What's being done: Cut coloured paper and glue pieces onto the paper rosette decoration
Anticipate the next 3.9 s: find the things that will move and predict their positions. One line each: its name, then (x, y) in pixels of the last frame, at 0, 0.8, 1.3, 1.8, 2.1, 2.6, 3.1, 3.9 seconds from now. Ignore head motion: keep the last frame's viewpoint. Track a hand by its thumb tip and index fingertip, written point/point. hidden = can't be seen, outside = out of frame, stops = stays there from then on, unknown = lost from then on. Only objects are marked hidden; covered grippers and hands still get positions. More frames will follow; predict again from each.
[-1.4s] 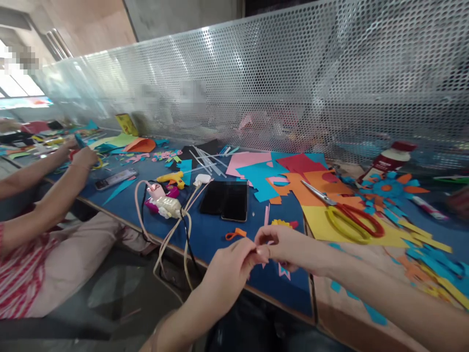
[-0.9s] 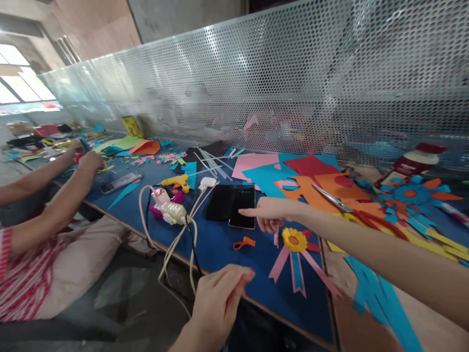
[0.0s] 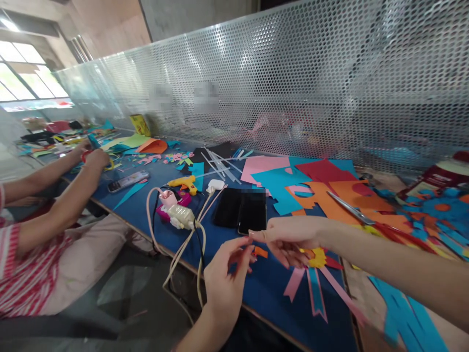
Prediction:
left hand: (248, 247)/(249, 239) (257, 257)/(260, 251) (251, 248)/(254, 245) (246, 233)/(255, 225) (245, 233)/(253, 225) (245, 234)/(242, 229) stops
right hand: (245, 233)/(283, 270) (256, 243)/(298, 284) (256, 232)/(279, 260) (271, 212)/(267, 215) (263, 211)/(267, 219) (249, 224)/(270, 241) (248, 227)/(268, 239) (249, 228)/(270, 240)

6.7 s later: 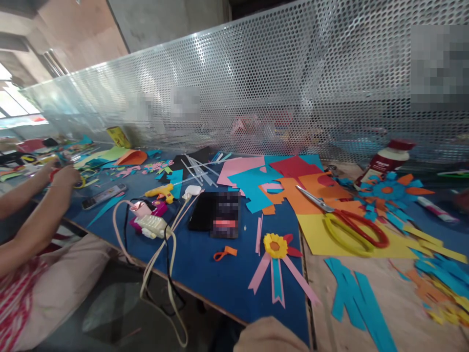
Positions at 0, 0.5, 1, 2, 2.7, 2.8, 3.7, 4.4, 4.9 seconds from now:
white earbud case: (193, 191) (193, 191) (193, 191) hidden (196, 178) (198, 185) (191, 193) (195, 203) (223, 261)
cream charging cable: (147, 271) (147, 271) (147, 271) (147, 271) (171, 289) (172, 289) (173, 283) (171, 280) (177, 293)

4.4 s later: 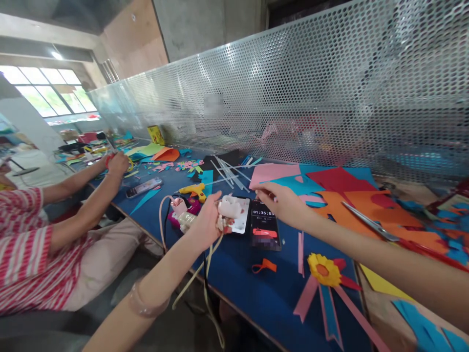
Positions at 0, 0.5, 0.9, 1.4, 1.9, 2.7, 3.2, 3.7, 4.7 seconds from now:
white earbud case: (231, 207) (263, 276) (262, 282) (258, 273) (256, 272) (259, 274) (266, 280) (286, 290) (285, 280)
cream charging cable: (206, 284) (208, 297) (205, 301) (204, 296) (204, 295) (204, 296) (205, 300) stops
left hand: (225, 193)/(239, 200) (265, 283)/(237, 245) (271, 297)/(235, 251) (263, 282)/(242, 243) (262, 281)/(243, 243) (265, 287)/(243, 242) (274, 303)/(253, 251) (293, 312)/(282, 308) (294, 306)/(290, 294)
right hand: (257, 195)/(250, 192) (271, 270)/(265, 266) (277, 279)/(271, 276) (270, 268)/(268, 272) (271, 266)/(268, 270) (272, 273)/(272, 278) (282, 294)/(280, 263) (293, 304)/(286, 281) (295, 293)/(282, 257)

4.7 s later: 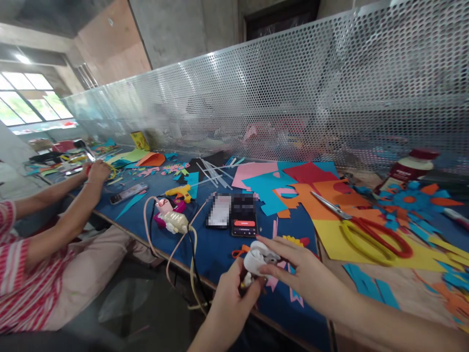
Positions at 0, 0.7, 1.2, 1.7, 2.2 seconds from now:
white earbud case: (259, 259) (258, 258) (262, 259) (268, 242) (292, 176)
cream charging cable: (193, 291) (194, 290) (195, 291) (199, 293) (239, 329)
left hand: (262, 274)/(261, 268) (263, 272)/(261, 267) (263, 273)/(262, 266) (267, 261)/(265, 262) (248, 268)/(249, 259)
right hand: (261, 263)/(253, 238) (262, 258)/(251, 244) (258, 265)/(251, 256) (264, 241)/(259, 235) (291, 167)/(289, 176)

